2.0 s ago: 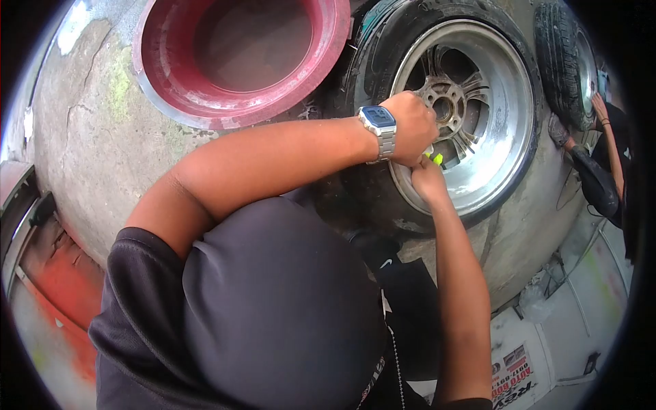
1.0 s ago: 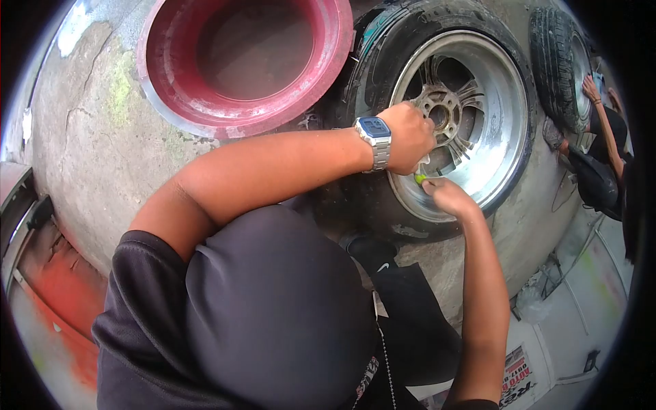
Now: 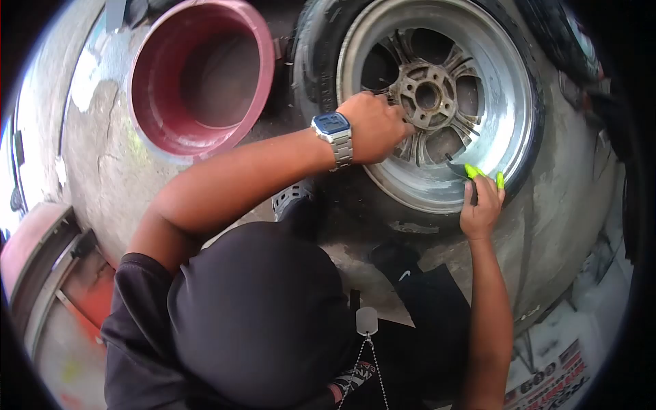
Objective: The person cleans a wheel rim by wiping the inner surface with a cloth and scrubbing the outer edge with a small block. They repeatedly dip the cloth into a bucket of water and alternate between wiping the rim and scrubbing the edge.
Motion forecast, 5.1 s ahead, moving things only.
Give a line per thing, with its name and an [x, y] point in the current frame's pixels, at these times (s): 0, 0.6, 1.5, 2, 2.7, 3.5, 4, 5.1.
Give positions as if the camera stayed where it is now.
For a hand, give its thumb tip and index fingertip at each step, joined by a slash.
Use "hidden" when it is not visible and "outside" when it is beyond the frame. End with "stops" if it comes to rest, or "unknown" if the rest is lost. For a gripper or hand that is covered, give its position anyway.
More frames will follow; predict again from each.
crumpled white cloth: [434, 169] [453, 186] [299, 19] [347, 20] [423, 36] [517, 175] [236, 73] [348, 69]
small black sanding block: [463, 173] [475, 179] [479, 188] [475, 187] [485, 184] [547, 268] [564, 256] [568, 256]
left hand: [389, 147]/[395, 130] [449, 192]/[452, 181] [306, 39]/[292, 7] [231, 108]/[224, 102] [434, 102]/[419, 42] [474, 208]/[492, 161] [255, 123]/[263, 69] [333, 135]/[346, 74]
right hand: [469, 184]/[472, 173] [479, 188]/[485, 179] [480, 189]/[487, 176] [475, 187]/[481, 177] [479, 179]/[487, 179] [557, 271]/[558, 261] [571, 257]/[580, 255] [574, 258]/[584, 257]

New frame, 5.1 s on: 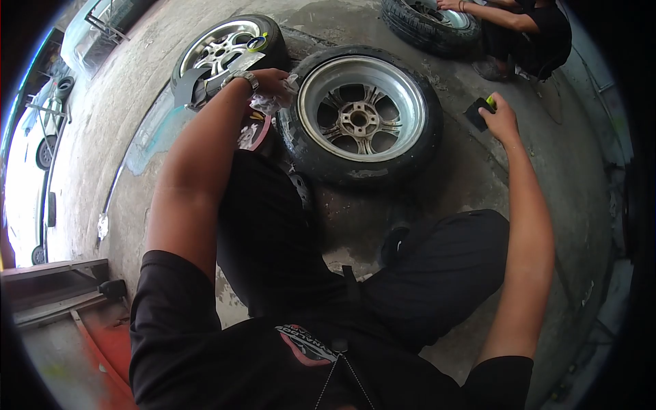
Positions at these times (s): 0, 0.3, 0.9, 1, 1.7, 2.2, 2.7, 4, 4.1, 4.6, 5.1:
crumpled white cloth: [287, 85] [293, 101] [372, 159] [346, 156] [332, 138] stops
small black sanding block: [479, 114] [465, 92] [382, 149] [380, 147] [368, 148] [353, 149] [375, 155] [357, 152] [374, 154] [359, 153] [368, 154]
left hand: [288, 102]/[290, 91] [292, 115]/[295, 104] [363, 172]/[371, 157] [338, 162]/[349, 150] [328, 146]/[333, 131] stops
right hand: [481, 108]/[490, 102] [466, 92]/[475, 86] [387, 156]/[388, 145] [391, 154]/[391, 144] [372, 154]/[372, 145] [357, 154]/[355, 144] [371, 158]/[373, 152] [355, 156]/[357, 149] [370, 156]/[373, 149] [357, 156]/[359, 150] [365, 157]/[368, 150]

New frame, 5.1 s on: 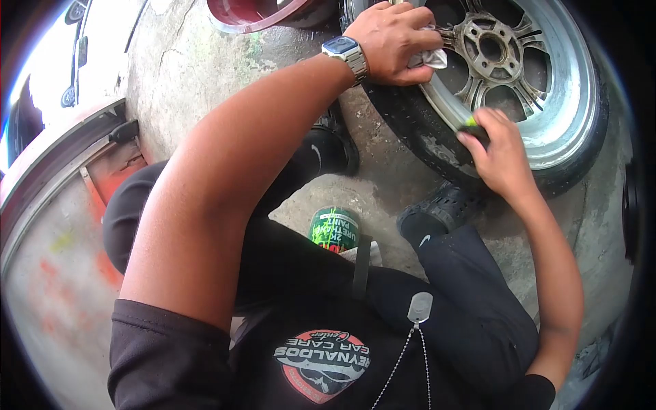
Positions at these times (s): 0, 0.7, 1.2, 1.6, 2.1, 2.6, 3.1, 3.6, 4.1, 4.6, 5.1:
crumpled white cloth: [434, 57] [519, 153] [395, 27] [404, 31] stops
small black sanding block: [476, 134] [488, 142] [496, 147] [498, 149] [459, 118] [482, 143] [455, 108] [467, 119] [486, 142] [437, 86] [451, 101]
left hand: [427, 71]/[436, 44] [519, 161]/[500, 143] [407, 41]/[392, 25] [412, 37]/[396, 22] stops
right hand: [466, 134]/[480, 129] [481, 147]/[484, 134] [486, 151]/[496, 137] [487, 153]/[496, 138] [451, 121]/[461, 113] [470, 138]/[480, 128] [444, 112]/[456, 104] [456, 120]/[468, 112] [474, 143]/[485, 134] [426, 90]/[439, 82] [437, 105]/[452, 96]

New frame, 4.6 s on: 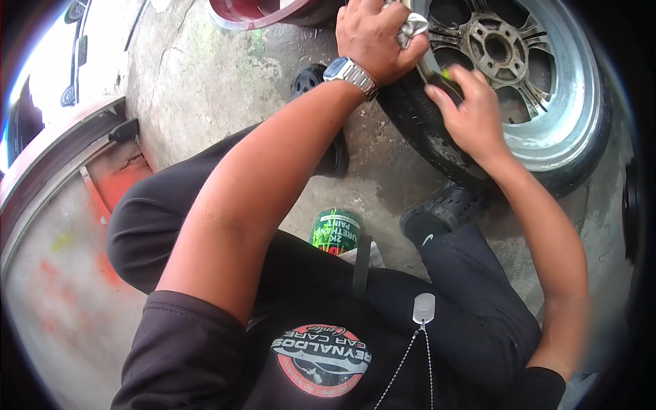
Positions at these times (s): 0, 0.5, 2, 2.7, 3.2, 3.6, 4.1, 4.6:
small black sanding block: [445, 86] [459, 101] [486, 146] [487, 145] [455, 105] [469, 111] [501, 138] [463, 108]
right hand: [433, 90]/[446, 82] [445, 106]/[460, 96] [474, 139]/[485, 135] [476, 142]/[487, 137] [447, 111]/[460, 103] [464, 117]/[476, 110] [488, 141]/[497, 133] [449, 115]/[462, 101]

